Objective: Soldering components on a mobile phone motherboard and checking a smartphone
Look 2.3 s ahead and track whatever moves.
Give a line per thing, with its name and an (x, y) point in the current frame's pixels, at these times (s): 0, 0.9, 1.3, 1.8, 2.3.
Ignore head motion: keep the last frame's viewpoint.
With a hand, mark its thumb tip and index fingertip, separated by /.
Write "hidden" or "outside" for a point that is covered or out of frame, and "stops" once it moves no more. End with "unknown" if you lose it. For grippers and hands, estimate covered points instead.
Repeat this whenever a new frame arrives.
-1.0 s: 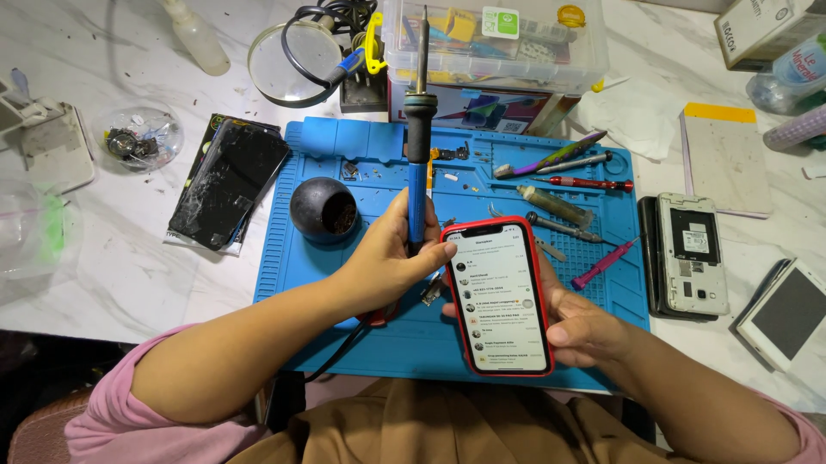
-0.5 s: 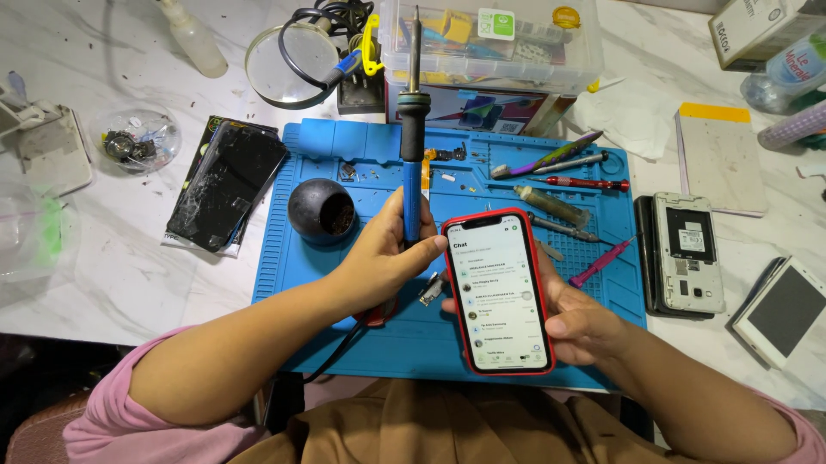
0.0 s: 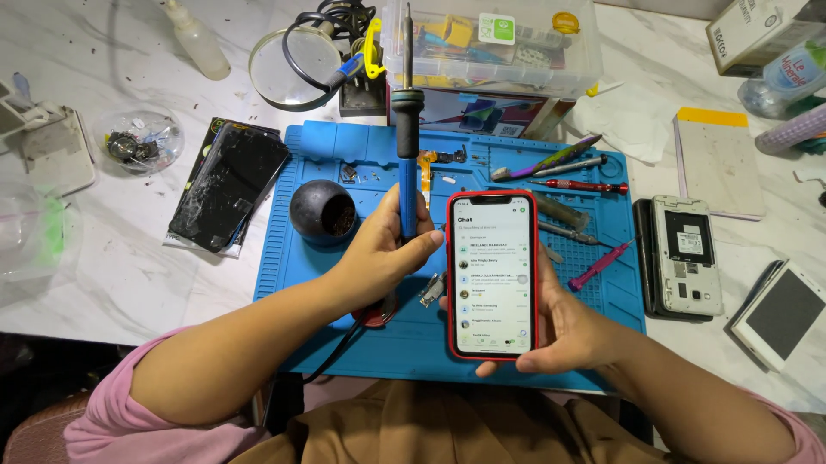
blue-handled soldering iron: (408, 139) (411, 143) (422, 148) (392, 213) (15, 305)
smartphone in red case: (492, 276) (536, 287) (602, 244) (651, 132) (614, 122)
left hand: (440, 236)/(424, 222) (442, 237)/(424, 225) (437, 236)/(428, 237) (351, 326)/(375, 289) outside/(6, 348)
right hand: (516, 366)/(506, 226) (600, 254)/(489, 251) (672, 218)/(575, 177) (621, 125)/(650, 85) (587, 115)/(609, 81)

